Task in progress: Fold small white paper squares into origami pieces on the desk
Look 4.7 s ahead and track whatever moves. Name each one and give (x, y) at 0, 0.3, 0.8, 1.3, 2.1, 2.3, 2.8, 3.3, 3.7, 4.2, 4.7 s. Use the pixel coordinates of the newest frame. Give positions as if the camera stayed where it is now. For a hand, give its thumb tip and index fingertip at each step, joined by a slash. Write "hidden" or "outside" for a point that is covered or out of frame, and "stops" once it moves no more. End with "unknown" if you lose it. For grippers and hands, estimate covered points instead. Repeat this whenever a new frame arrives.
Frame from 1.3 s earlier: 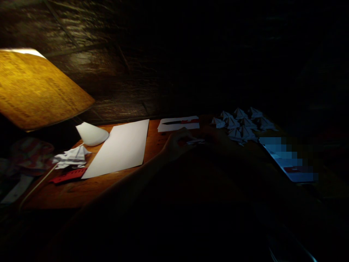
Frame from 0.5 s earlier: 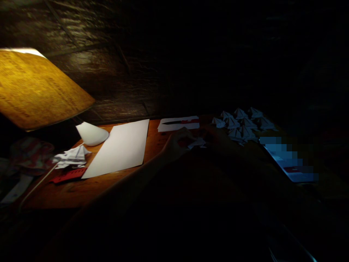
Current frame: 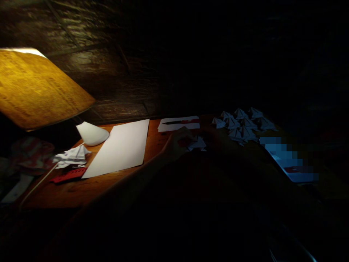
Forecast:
white folded paper origami piece: (197, 144) (196, 148) (193, 148) (194, 151) (193, 150) (191, 150) (192, 152) (192, 147) (193, 146) (192, 149) (192, 150)
left hand: (197, 145)/(196, 142) (190, 147)/(195, 145) (189, 147)/(193, 145) (183, 152)/(191, 148) (190, 152)/(195, 149) (189, 152)/(193, 150) (191, 152)/(194, 150) (192, 152)/(192, 150) (193, 152)/(192, 152) stops
right hand: (204, 141)/(196, 136) (202, 143)/(194, 140) (197, 156)/(196, 143) (203, 151)/(197, 150) (201, 158)/(193, 148) (200, 153)/(197, 150) (199, 153)/(200, 151) (199, 150)/(196, 148) stops

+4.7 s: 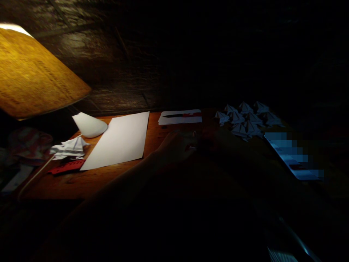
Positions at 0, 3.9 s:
left hand: (194, 148)/(196, 147) (196, 145)/(193, 141)
right hand: (201, 146)/(199, 143) (201, 131)/(201, 128)

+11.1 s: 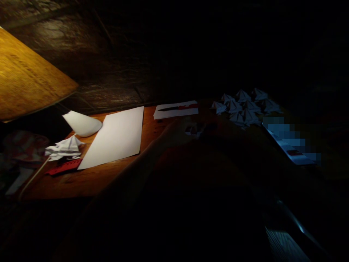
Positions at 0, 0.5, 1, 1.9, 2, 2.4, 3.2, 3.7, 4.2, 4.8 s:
white folded paper origami piece: (194, 132) (199, 122) (204, 116) (204, 117) (205, 117) (203, 121) (202, 124) (199, 116) (200, 117) (202, 120)
left hand: (196, 137)/(195, 135) (200, 122)/(196, 123) (199, 121)/(201, 116) (198, 120)/(198, 122) (199, 120)/(197, 122) (199, 120)/(195, 125) (197, 123)/(196, 126) (200, 119)/(198, 111) (202, 121)/(201, 115) (202, 120)/(198, 120)
right hand: (202, 135)/(202, 134) (201, 125)/(205, 123) (203, 119)/(208, 120) (203, 117)/(209, 118) (204, 116)/(210, 117) (205, 121)/(203, 119) (209, 121)/(206, 123) (208, 115)/(213, 117) (207, 120)/(208, 119) (207, 121)/(210, 123)

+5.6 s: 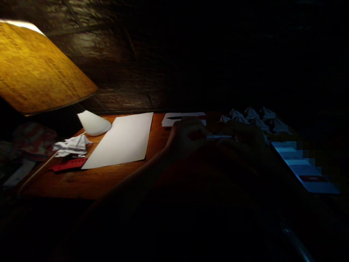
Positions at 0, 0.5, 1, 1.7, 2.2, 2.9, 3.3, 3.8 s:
left hand: (218, 140)/(207, 138) (208, 137)/(210, 138) (209, 138)/(206, 141) (213, 136)/(208, 139) (221, 137)/(211, 137) (221, 136)/(217, 131) (210, 129)/(205, 133) (221, 135)/(212, 140)
right hand: (216, 141)/(217, 138) (214, 135)/(215, 137) (212, 137)/(215, 137) (216, 136)/(218, 136) (219, 134)/(220, 134) (219, 131)/(221, 135) (216, 130)/(219, 131) (216, 132)/(221, 138)

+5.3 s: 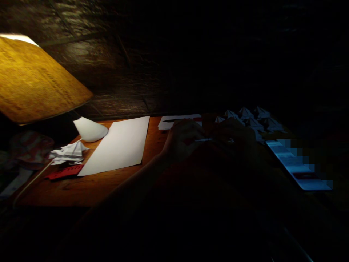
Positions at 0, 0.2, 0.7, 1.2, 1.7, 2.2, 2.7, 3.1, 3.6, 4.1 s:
white folded paper origami piece: (204, 140) (206, 130) (210, 128) (203, 125) (203, 127) (207, 122) (212, 127) (202, 140) (201, 144) (202, 141)
left hand: (206, 140)/(204, 142) (206, 140)/(204, 127) (208, 134)/(208, 134) (210, 135)/(204, 133) (211, 137)/(207, 134) (209, 134)/(205, 135) (209, 137)/(206, 135) (212, 146)/(208, 141) (211, 150)/(205, 144) (207, 144)/(205, 143)
right hand: (212, 140)/(209, 139) (215, 133)/(214, 133) (212, 137)/(212, 133) (208, 134)/(211, 134) (207, 134)/(215, 142) (209, 129)/(216, 139) (209, 134)/(214, 136) (216, 140)/(213, 138) (217, 137)/(210, 139) (217, 141)/(211, 141)

